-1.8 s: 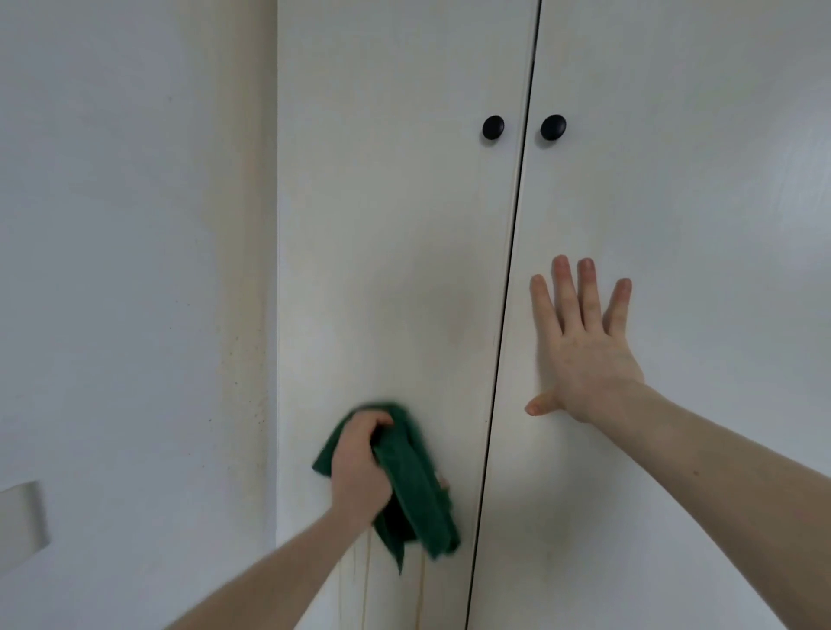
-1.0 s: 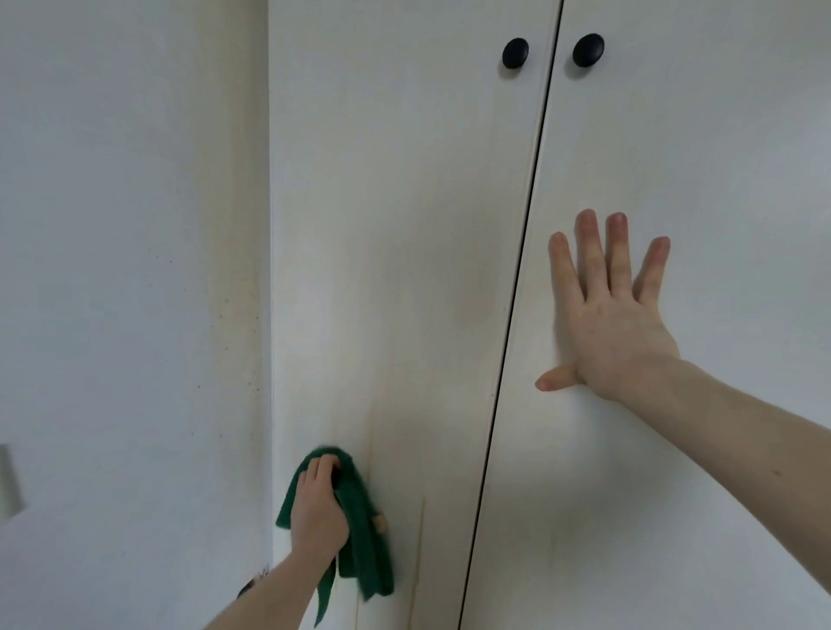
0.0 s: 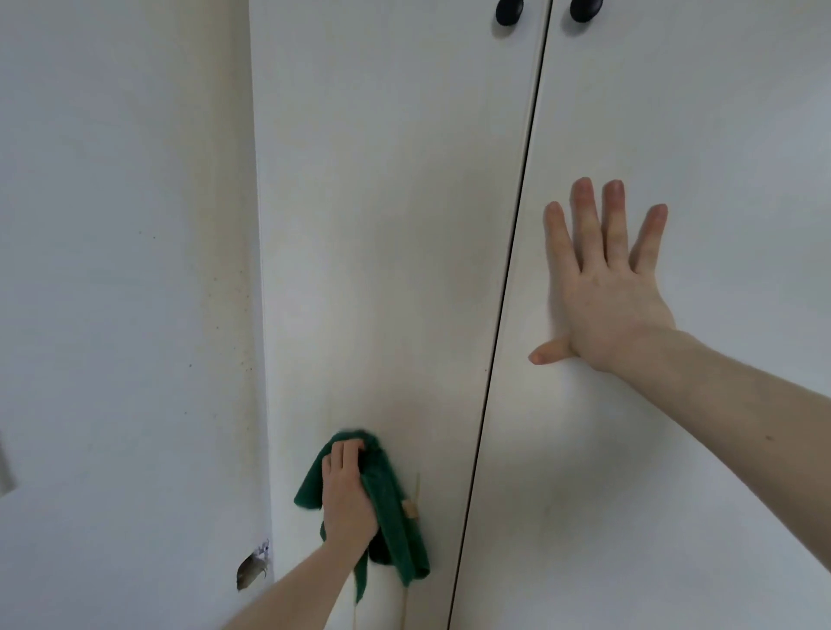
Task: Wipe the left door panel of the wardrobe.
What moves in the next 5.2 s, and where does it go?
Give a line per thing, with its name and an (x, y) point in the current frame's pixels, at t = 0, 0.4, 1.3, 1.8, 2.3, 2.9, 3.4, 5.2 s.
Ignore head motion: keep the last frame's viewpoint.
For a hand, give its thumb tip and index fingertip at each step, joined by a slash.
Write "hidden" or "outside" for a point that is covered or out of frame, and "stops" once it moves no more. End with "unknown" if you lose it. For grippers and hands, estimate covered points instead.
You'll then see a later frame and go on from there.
green cleaning cloth: (371, 500) (362, 497) (396, 541) (338, 374) (340, 461) (365, 474) (393, 451) (363, 560)
left hand: (357, 477)/(367, 451) (348, 470)/(370, 448) (404, 528)/(415, 509) (332, 343)/(340, 338) (372, 444)/(332, 415) (359, 442)/(346, 423) (398, 436)/(400, 419) (357, 501)/(362, 514)
right hand: (523, 362)/(570, 204) (519, 360)/(571, 203) (528, 366)/(563, 210) (523, 359)/(572, 201) (535, 363)/(566, 209) (529, 362)/(566, 212) (505, 400)/(533, 311) (497, 391)/(530, 311)

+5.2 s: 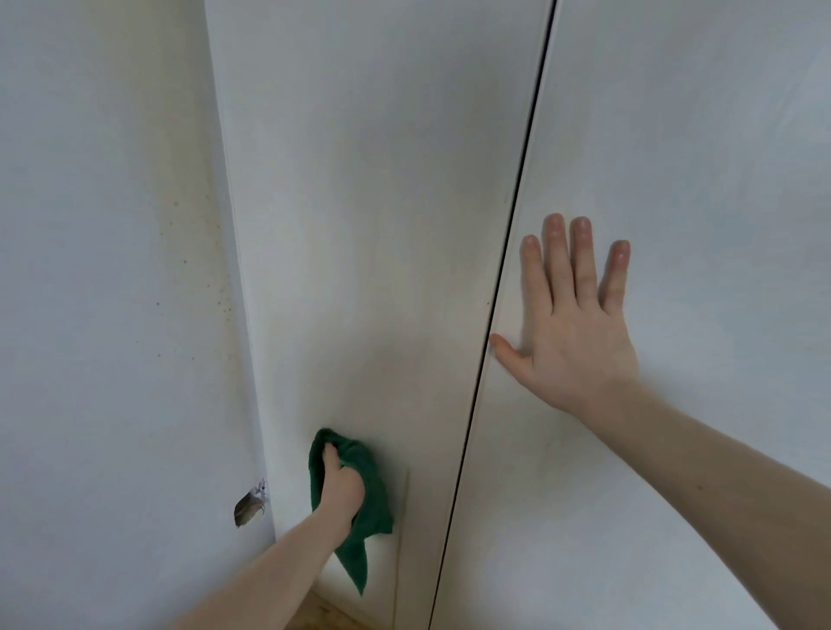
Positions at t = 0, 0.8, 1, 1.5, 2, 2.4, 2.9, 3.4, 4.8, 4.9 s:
green cleaning cloth: (356, 498) (380, 541) (381, 566) (312, 362) (342, 546) (368, 487) (398, 457) (385, 553) (383, 515) (385, 469)
left hand: (349, 443)/(355, 454) (374, 526)/(390, 508) (360, 542)/(378, 524) (323, 349)/(321, 326) (333, 525)/(320, 502) (352, 469)/(359, 443) (414, 457)/(401, 432) (375, 535)/(382, 508) (382, 498)/(392, 472) (378, 458)/(385, 433)
right hand: (500, 326)/(543, 233) (502, 322)/(546, 232) (501, 326)/(543, 235) (503, 325)/(546, 232) (499, 315)/(545, 233) (503, 320)/(545, 234) (503, 314)/(548, 230) (502, 319)/(545, 234) (513, 330)/(537, 245) (518, 340)/(532, 259)

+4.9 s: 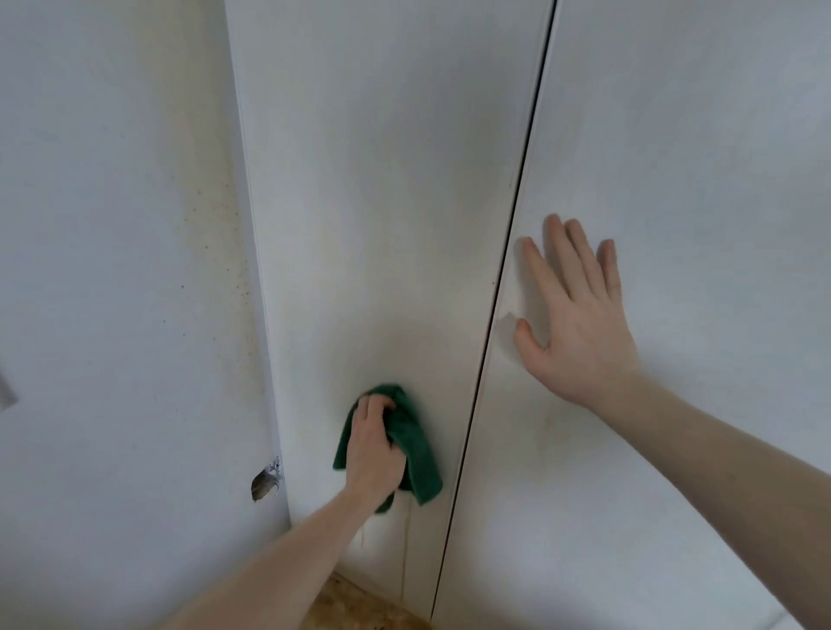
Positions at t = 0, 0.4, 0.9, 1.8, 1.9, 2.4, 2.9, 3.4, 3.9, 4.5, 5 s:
green cleaning cloth: (396, 442) (401, 393) (383, 481) (356, 424) (362, 440) (355, 510) (396, 522) (404, 500) (404, 609) (416, 526) (400, 592)
left hand: (390, 432)/(396, 408) (404, 387)/(401, 363) (403, 496)/(403, 468) (365, 419)/(363, 397) (367, 432)/(364, 413) (360, 514)/(354, 492) (379, 496)/(382, 491) (412, 502)/(401, 475) (387, 582)/(379, 563) (404, 508)/(404, 501) (391, 592)/(378, 566)
right hand: (521, 315)/(534, 239) (485, 497)/(467, 431) (478, 526)/(465, 480) (501, 409)/(480, 375) (508, 394)/(486, 362) (496, 384)/(483, 368) (499, 386)/(486, 373) (498, 384)/(487, 375) (500, 385)/(491, 379) stops

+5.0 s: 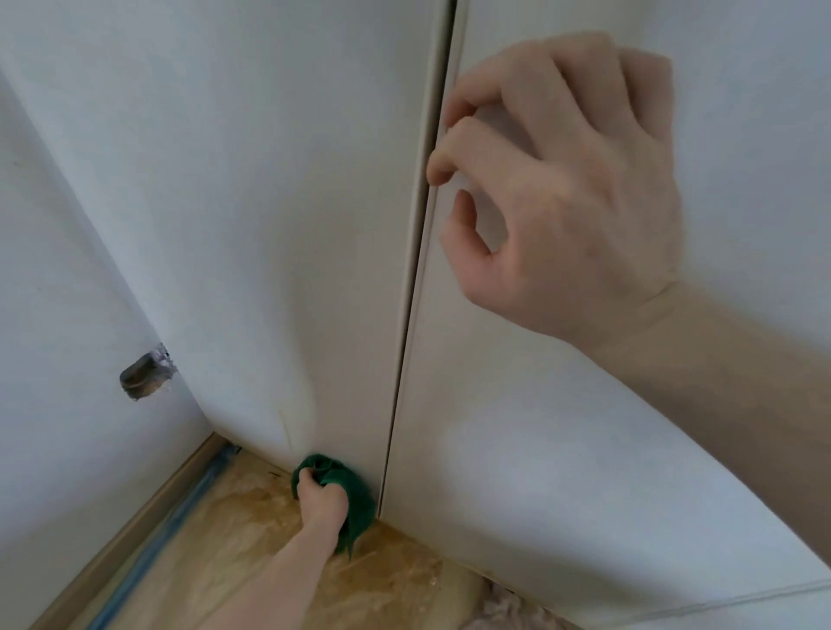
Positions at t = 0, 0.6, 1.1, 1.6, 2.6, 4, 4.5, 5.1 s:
green cleaning cloth: (340, 496) (303, 451) (199, 306) (294, 454) (259, 85) (464, 35) (525, 231) (633, 580)
left hand: (327, 498)/(314, 468) (291, 434)/(288, 410) (248, 319)/(238, 272) (281, 444)/(285, 416) (358, 157)/(342, 38) (617, 75)/outside unknown
right hand: (482, 178)/(464, 162) (474, 189)/(465, 193) (473, 194)/(463, 193) (471, 194)/(465, 203) (684, 52)/outside outside outside unknown

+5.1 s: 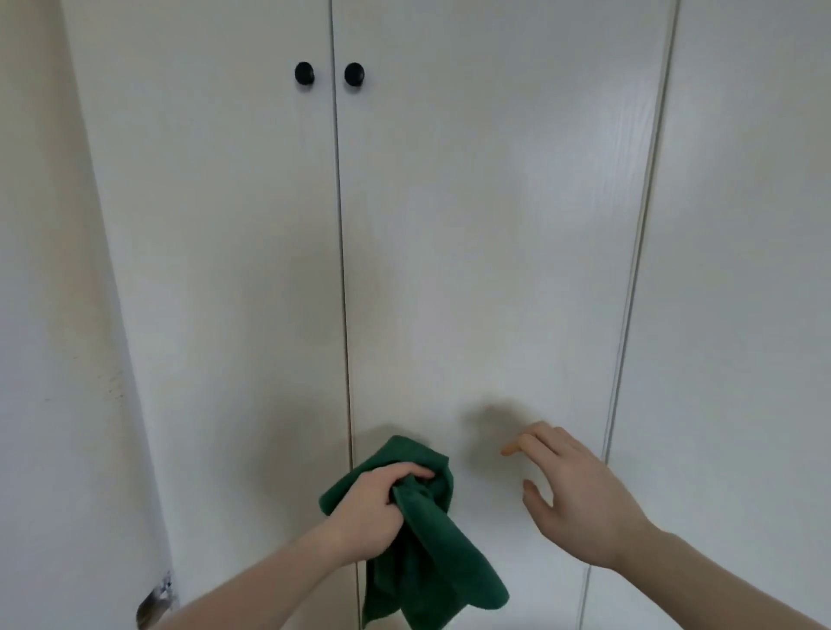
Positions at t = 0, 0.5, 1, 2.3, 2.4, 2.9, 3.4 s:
green cleaning cloth: (415, 535) outside (521, 577) outside outside outside outside
left hand: (405, 493)/(437, 470) outside/(490, 606) (526, 582)/(513, 561) outside outside outside outside
right hand: (530, 486)/(504, 457) outside/(550, 608) (580, 575)/(554, 541) outside outside outside outside

